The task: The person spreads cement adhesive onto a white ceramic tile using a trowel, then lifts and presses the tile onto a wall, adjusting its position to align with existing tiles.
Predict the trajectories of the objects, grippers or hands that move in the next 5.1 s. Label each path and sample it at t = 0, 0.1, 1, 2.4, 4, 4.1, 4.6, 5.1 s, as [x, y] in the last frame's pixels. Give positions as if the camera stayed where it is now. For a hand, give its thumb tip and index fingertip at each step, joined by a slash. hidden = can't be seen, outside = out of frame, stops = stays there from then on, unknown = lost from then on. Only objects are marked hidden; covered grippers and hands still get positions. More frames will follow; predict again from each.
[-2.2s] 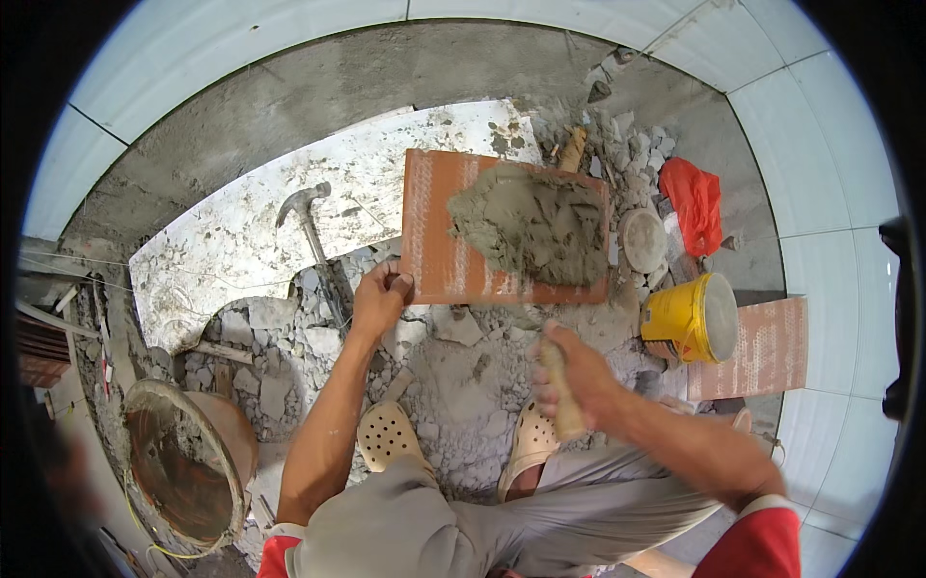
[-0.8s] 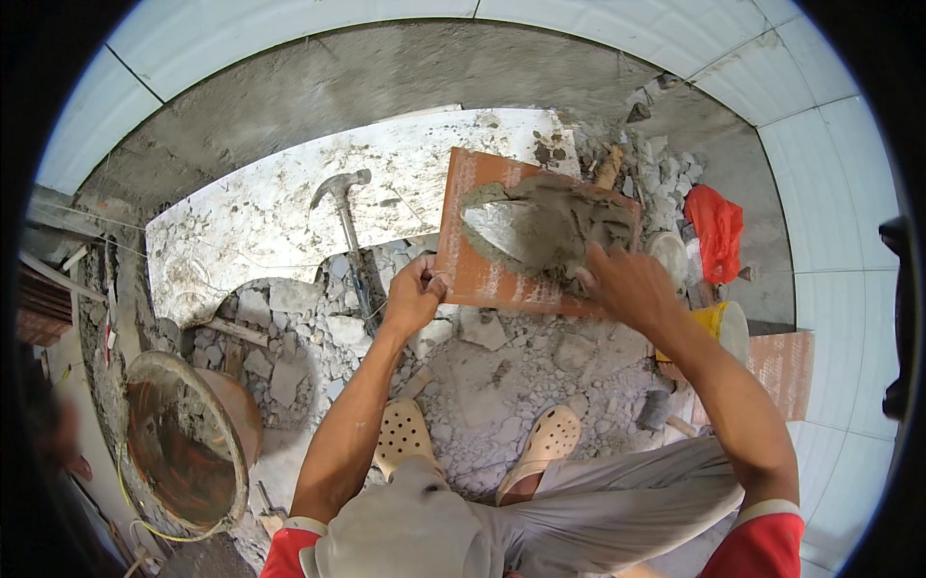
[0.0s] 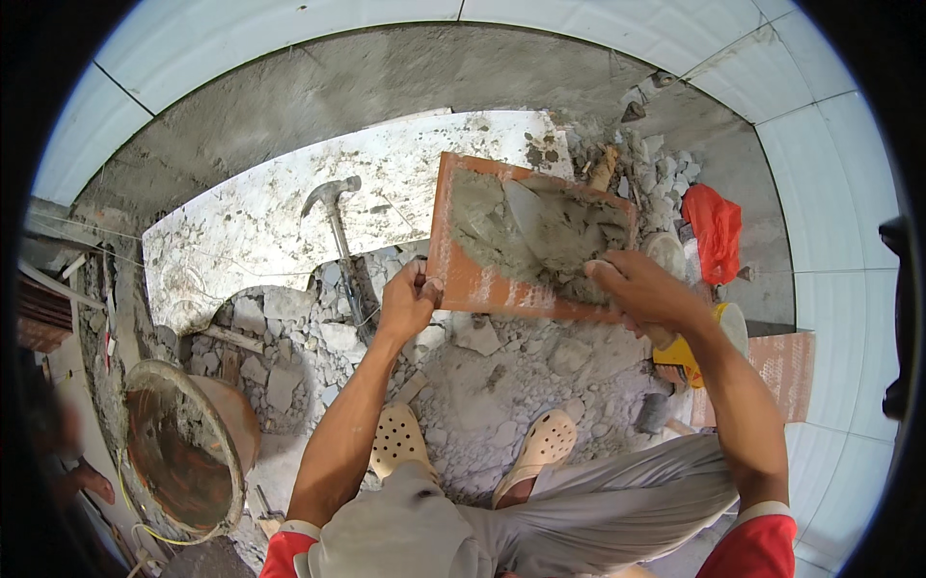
metal trowel with wooden handle: [564, 249] [554, 243] [551, 238] [565, 272] [541, 272] [544, 268] [549, 256] [523, 259]
right hand: [597, 271]/[609, 293] [583, 264]/[595, 276] [584, 252]/[601, 275] [591, 284]/[594, 315] [576, 290]/[597, 281] [585, 293]/[609, 282] [583, 278]/[607, 265] [555, 272]/[576, 281]

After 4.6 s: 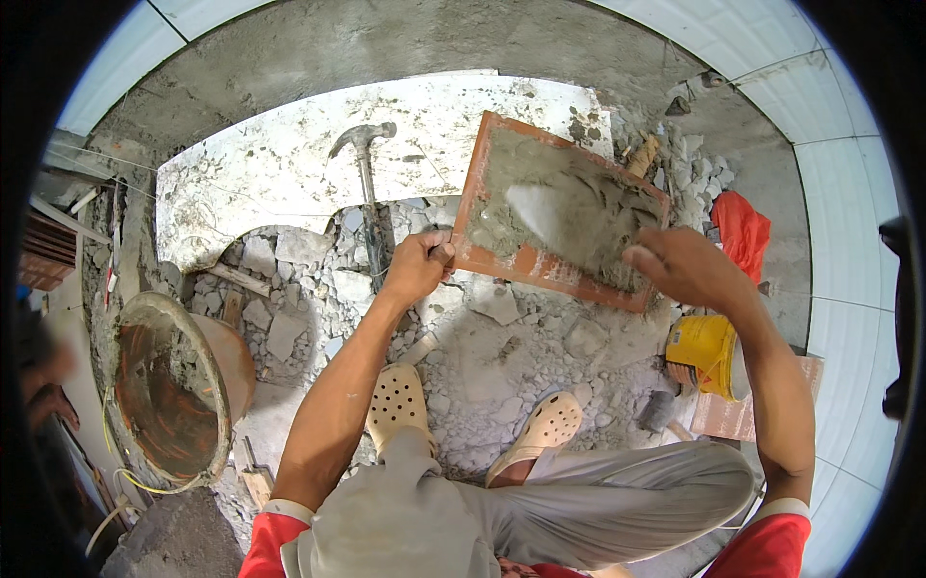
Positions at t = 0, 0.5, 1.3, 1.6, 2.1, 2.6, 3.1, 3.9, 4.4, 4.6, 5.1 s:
metal trowel with wooden handle: [592, 236] [562, 235] [552, 255] [603, 252] [607, 278] [598, 279] [655, 232] [587, 277] [607, 243] [577, 276] [551, 275]
right hand: [625, 262]/[647, 254] [594, 253]/[611, 266] [581, 273]/[602, 271] [636, 270]/[654, 276] [637, 300]/[641, 331] [619, 299]/[630, 302] [683, 249]/[691, 277] [615, 292]/[625, 289] [648, 262]/[663, 270] [614, 288]/[623, 322] [583, 292]/[599, 305]

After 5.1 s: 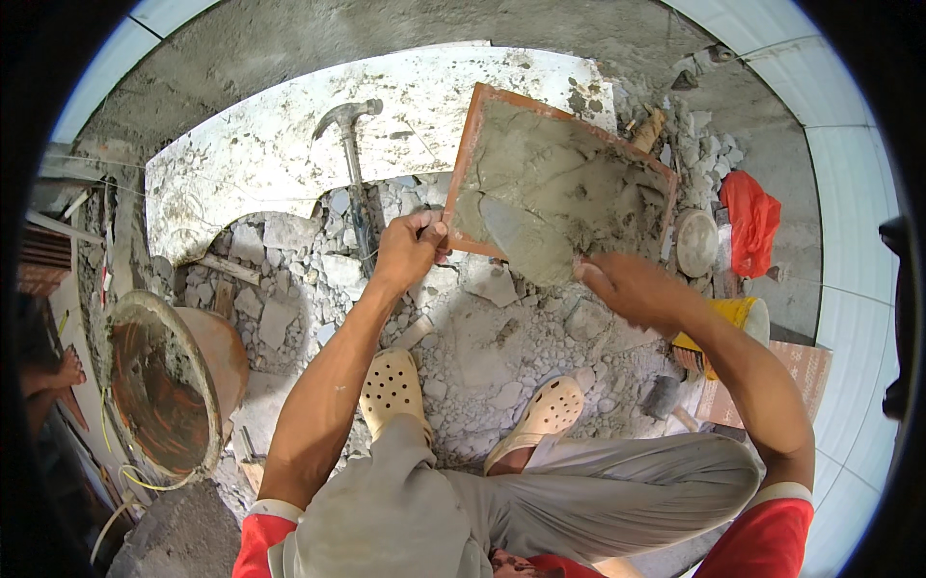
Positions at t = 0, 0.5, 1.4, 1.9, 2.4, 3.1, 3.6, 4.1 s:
metal trowel with wooden handle: [550, 254] [579, 229] [583, 194] [586, 171] [596, 219] [582, 140] [584, 181] [597, 181]
right hand: [584, 273]/[601, 286] [630, 248]/[647, 233] [633, 210]/[650, 202] [620, 198]/[636, 190] [638, 237]/[648, 224] [620, 162]/[629, 153] [618, 196]/[630, 213] [634, 203]/[648, 227]

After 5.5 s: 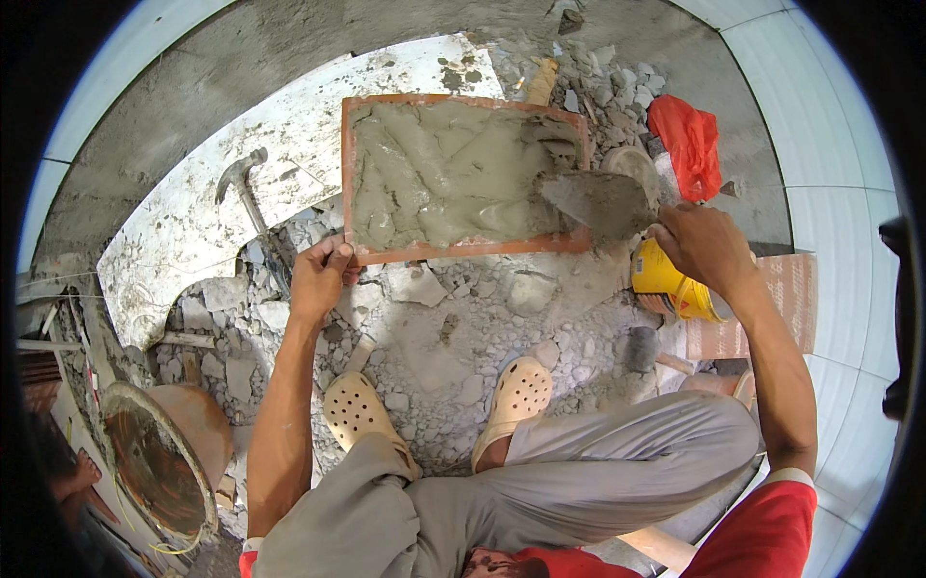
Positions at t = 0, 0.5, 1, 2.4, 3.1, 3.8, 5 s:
metal trowel with wooden handle: [619, 207] [607, 225] [602, 187] [634, 186] [591, 193] [609, 184] [643, 243]
right hand: [658, 230]/[673, 225] [644, 250]/[655, 242] [633, 214]/[645, 205] [662, 192]/[674, 219] [628, 217]/[643, 211] [636, 198]/[647, 213] [671, 252]/[680, 259]

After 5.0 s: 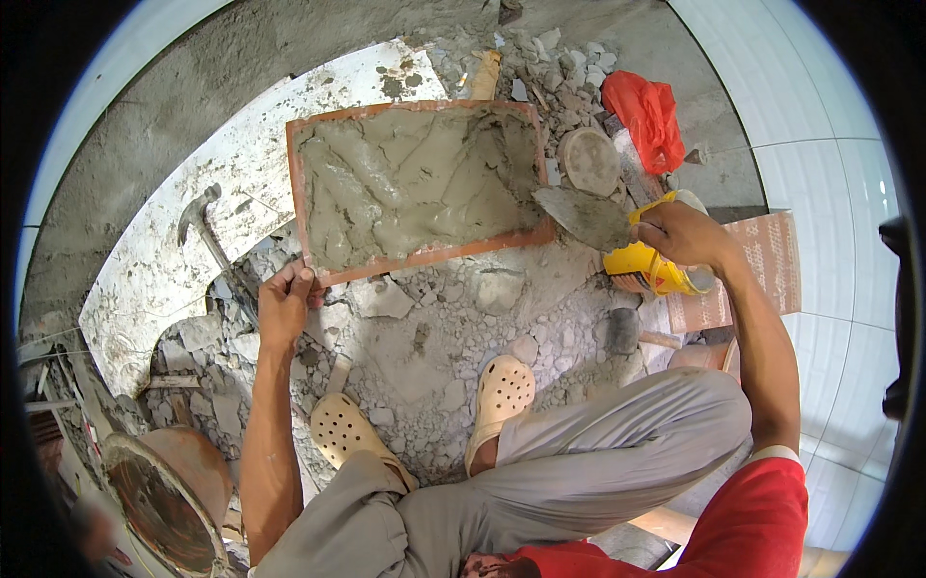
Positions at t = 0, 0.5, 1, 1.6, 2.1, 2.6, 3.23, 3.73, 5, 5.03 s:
metal trowel with wooden handle: [608, 224] [605, 239] [589, 229] [570, 263] [518, 252] [422, 242] [404, 237] [405, 205] [438, 151] [441, 151]
right hand: [638, 230]/[648, 235] [630, 246]/[643, 252] [625, 258]/[622, 260] [593, 298]/[579, 317] [540, 292]/[532, 310] [443, 278]/[449, 296] [436, 274]/[451, 269] [447, 233]/[458, 206] [497, 177]/[503, 155] [499, 177]/[506, 156]

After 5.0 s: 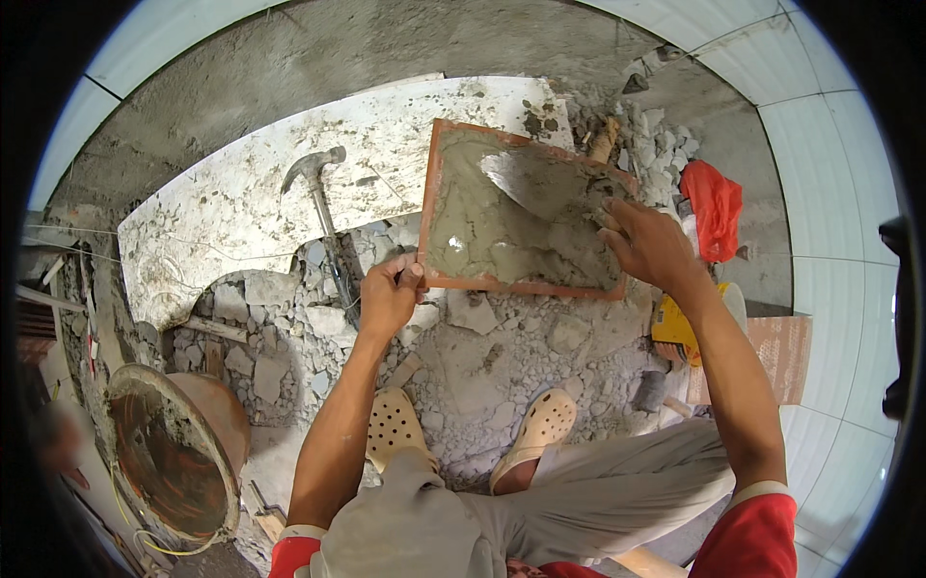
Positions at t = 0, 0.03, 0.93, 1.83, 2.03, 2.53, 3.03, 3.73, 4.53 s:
metal trowel with wooden handle: [563, 194] [565, 194] [632, 242] [546, 271] [532, 274] [542, 234] [535, 243] [548, 243] [588, 221]
right hand: [608, 233]/[615, 216] [609, 234]/[617, 218] [671, 271]/[660, 284] [584, 288]/[590, 311] [575, 286]/[584, 296] [592, 248]/[598, 232] [586, 254]/[595, 241] [599, 261]/[602, 243] [623, 230]/[635, 237]

